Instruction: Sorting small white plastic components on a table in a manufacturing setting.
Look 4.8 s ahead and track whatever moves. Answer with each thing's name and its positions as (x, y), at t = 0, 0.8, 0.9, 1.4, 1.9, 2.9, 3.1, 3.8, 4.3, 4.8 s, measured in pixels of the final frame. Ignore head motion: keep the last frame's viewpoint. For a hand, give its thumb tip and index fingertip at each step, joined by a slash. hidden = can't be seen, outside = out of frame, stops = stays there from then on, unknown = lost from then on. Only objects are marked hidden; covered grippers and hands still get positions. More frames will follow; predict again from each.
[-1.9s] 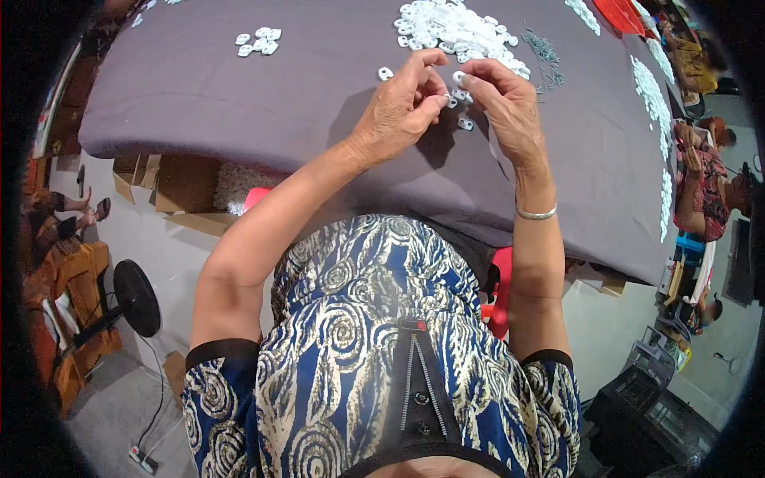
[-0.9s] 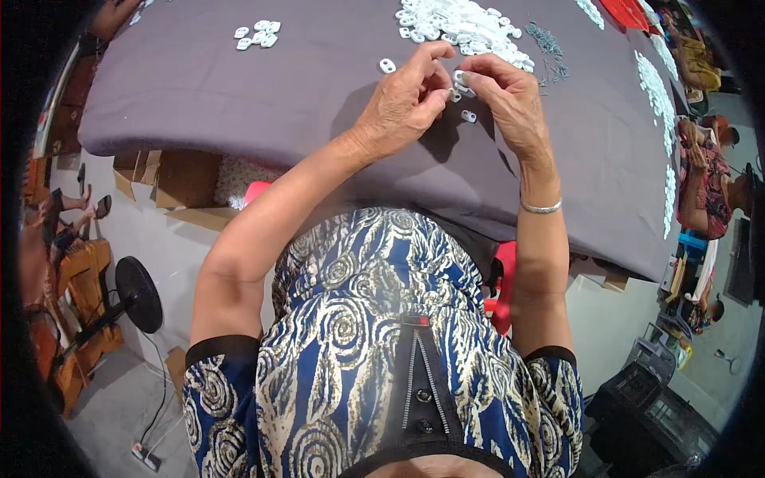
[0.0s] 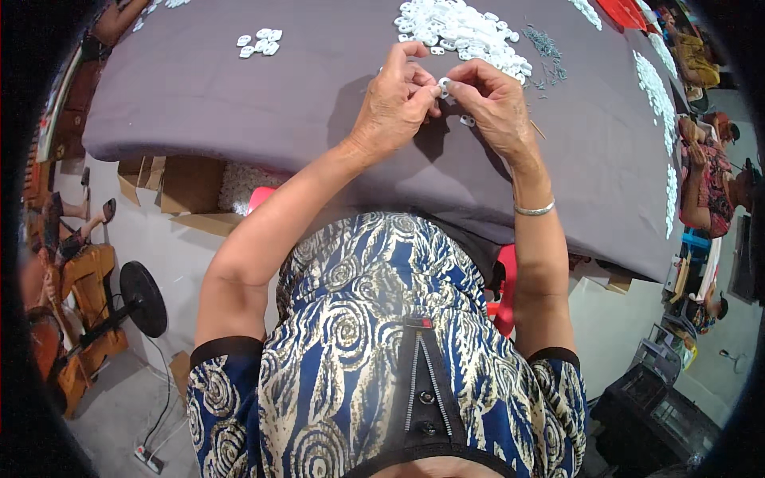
white oval cord-lock shell: (445, 85) (441, 78) (443, 78) (442, 78) (449, 82) (453, 95) (453, 97) (452, 101) (444, 107) (438, 99)
white two-hole cord-lock insert: (442, 93) (440, 89) (441, 89) (441, 88) (448, 90) (453, 103) (454, 105) (456, 108) (453, 113) hidden
left hand: (440, 88)/(427, 56) (434, 82)/(420, 58) (435, 81)/(420, 58) (436, 84)/(418, 58) (439, 83)/(423, 57) (449, 87)/(428, 51) (452, 87)/(425, 54) (459, 89)/(424, 53) (447, 95)/(422, 63) (434, 86)/(421, 65)
right hand: (452, 87)/(450, 84) (456, 82)/(446, 74) (464, 77)/(450, 67) (455, 91)/(453, 67) (441, 97)/(449, 70) (449, 106)/(458, 81) (446, 107)/(456, 88) (433, 120)/(453, 92) (419, 118)/(455, 114) (419, 111)/(447, 109)

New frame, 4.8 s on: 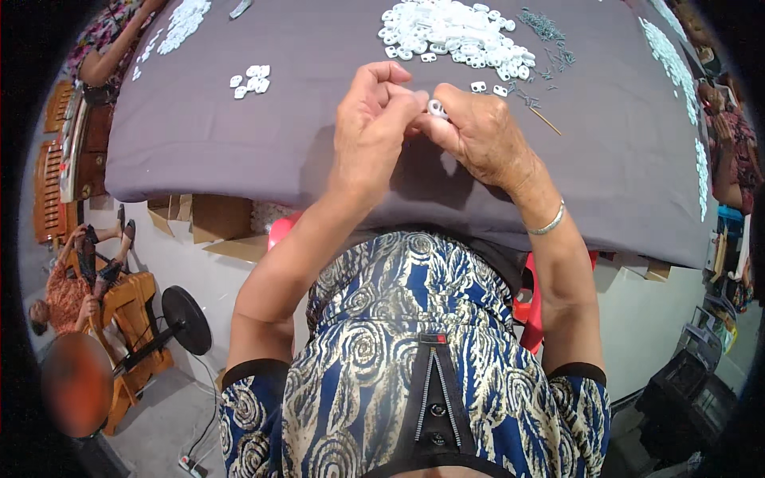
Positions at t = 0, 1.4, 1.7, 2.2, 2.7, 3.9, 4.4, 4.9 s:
white oval cord-lock shell: (436, 108) hidden hidden hidden hidden (222, 93) stops
white two-hole cord-lock insert: (428, 57) (428, 57) (428, 57) (428, 57) (428, 57) (428, 57) (428, 57) (429, 83)
left hand: (423, 99)/(408, 76) (407, 89)/(430, 101) (441, 92)/(425, 94) (387, 61)/(389, 62) (284, 48)/(281, 46) (341, 60)/(341, 59) (381, 81)/(380, 77) (360, 72)/(365, 64)
right hand: (413, 128)/(445, 119) (404, 129)/(411, 126) (422, 105)/(437, 105) (427, 103)/(457, 111) (420, 100)/(451, 108) (517, 59)/(516, 61) (445, 60)/(441, 53) (444, 79)/(443, 77)

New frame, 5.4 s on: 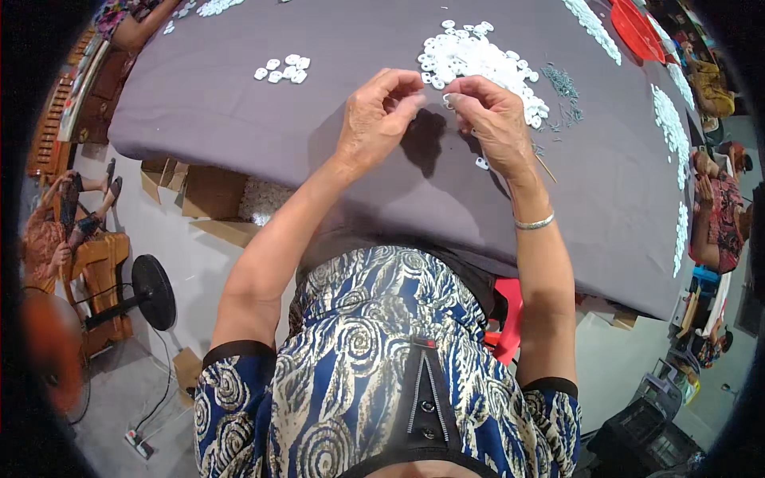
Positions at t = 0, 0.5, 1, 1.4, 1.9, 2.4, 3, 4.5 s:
white two-hole cord-lock insert: (448, 100) (431, 106) (437, 109) (436, 105) (415, 88) (415, 92) (409, 85) (424, 91)
white two-hole cord-lock insert: (515, 135) (515, 135) (515, 135) (515, 135) (515, 135) (515, 135) (512, 134) (463, 117)
left hand: (418, 100)/(419, 87) (423, 109)/(428, 81) (432, 107)/(437, 78) (434, 107)/(434, 81) (413, 89)/(408, 67) (414, 91)/(408, 71) (410, 85)/(404, 69) (423, 91)/(415, 69)
right hand: (451, 97)/(446, 97) (443, 103)/(442, 100) (446, 111)/(446, 110) (447, 108)/(447, 108) (532, 119)/(531, 118) (520, 126)/(520, 122) (518, 134)/(522, 129) (479, 112)/(473, 102)

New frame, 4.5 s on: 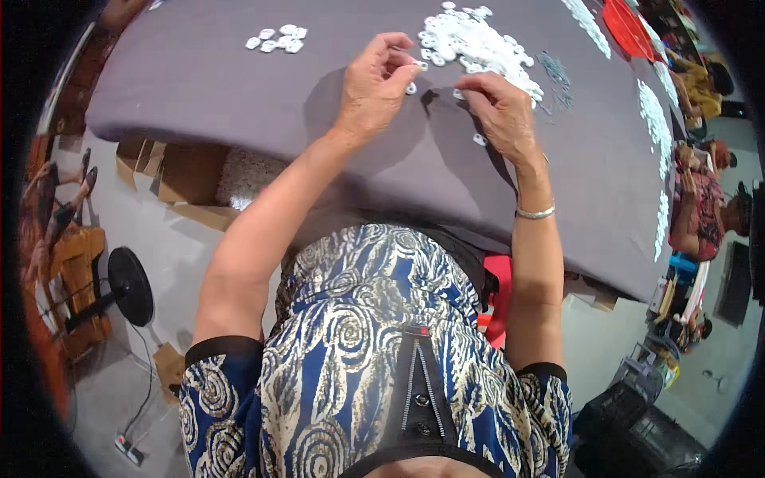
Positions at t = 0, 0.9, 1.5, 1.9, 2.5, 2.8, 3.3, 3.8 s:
white two-hole cord-lock insert: (421, 66) (454, 104) (455, 107) (457, 108) (451, 109) (448, 103) (447, 103) (423, 69)
left hand: (418, 66)/(411, 44) (448, 105)/(447, 84) (447, 106)/(448, 83) (448, 108)/(450, 85) (446, 108)/(448, 84) (445, 103)/(440, 84) (446, 103)/(437, 83) (418, 71)/(409, 55)
right hand: (473, 90)/(467, 80) (505, 106)/(508, 105) (465, 92)/(461, 93) (464, 90)/(458, 96) (458, 94)/(455, 99) (455, 94)/(455, 97) (457, 93)/(456, 96) (490, 83)/(478, 88)

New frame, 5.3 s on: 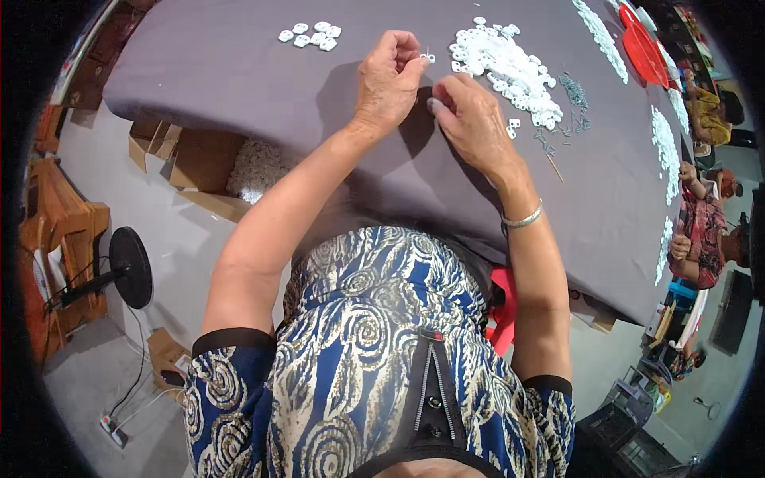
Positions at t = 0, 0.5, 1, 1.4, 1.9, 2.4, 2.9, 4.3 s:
white oval cord-lock shell: (433, 104) (482, 98) (480, 101) (478, 104) (475, 107) (470, 111) (473, 110) (453, 111)
white two-hole cord-lock insert: (428, 57) (470, 111) (473, 122) (473, 122) (471, 121) (471, 121) (470, 119) hidden
tiny metal spring: (428, 50) (470, 104) (474, 115) (475, 115) hidden hidden hidden hidden
left hand: (426, 60)/(416, 49) (463, 110)/(461, 89) (468, 119)/(467, 93) (466, 119)/(468, 94) (466, 116)/(466, 91) (465, 116)/(464, 89) (466, 115)/(466, 90) (451, 76)/(485, 91)
right hand: (441, 106)/(444, 96) (492, 93)/(486, 94) (488, 97)/(482, 98) (485, 99)/(482, 100) (483, 104)/(479, 103) (477, 110)/(476, 108) (486, 108)/(482, 97) (442, 119)/(450, 100)

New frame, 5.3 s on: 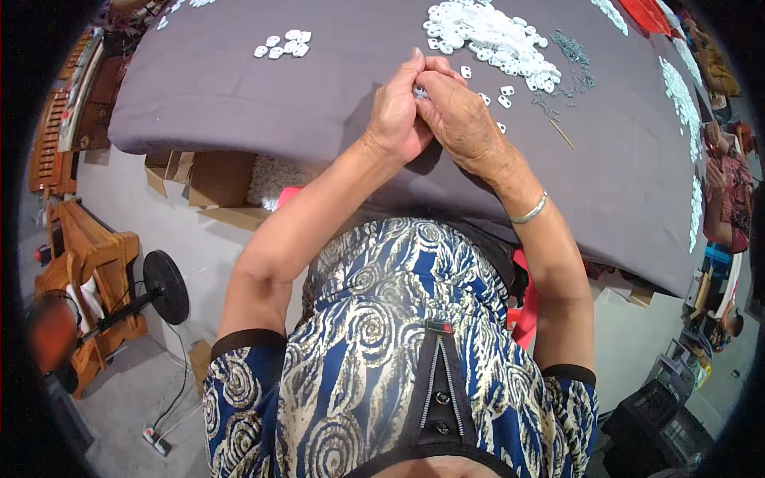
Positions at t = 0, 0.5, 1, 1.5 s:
left hand: (413, 51)/(444, 71) (417, 50)/(435, 77) (403, 44)/(419, 74) (391, 42)/(433, 61)
right hand: (417, 102)/(427, 97) (419, 102)/(418, 95) (412, 103)/(410, 91) (412, 95)/(415, 84)

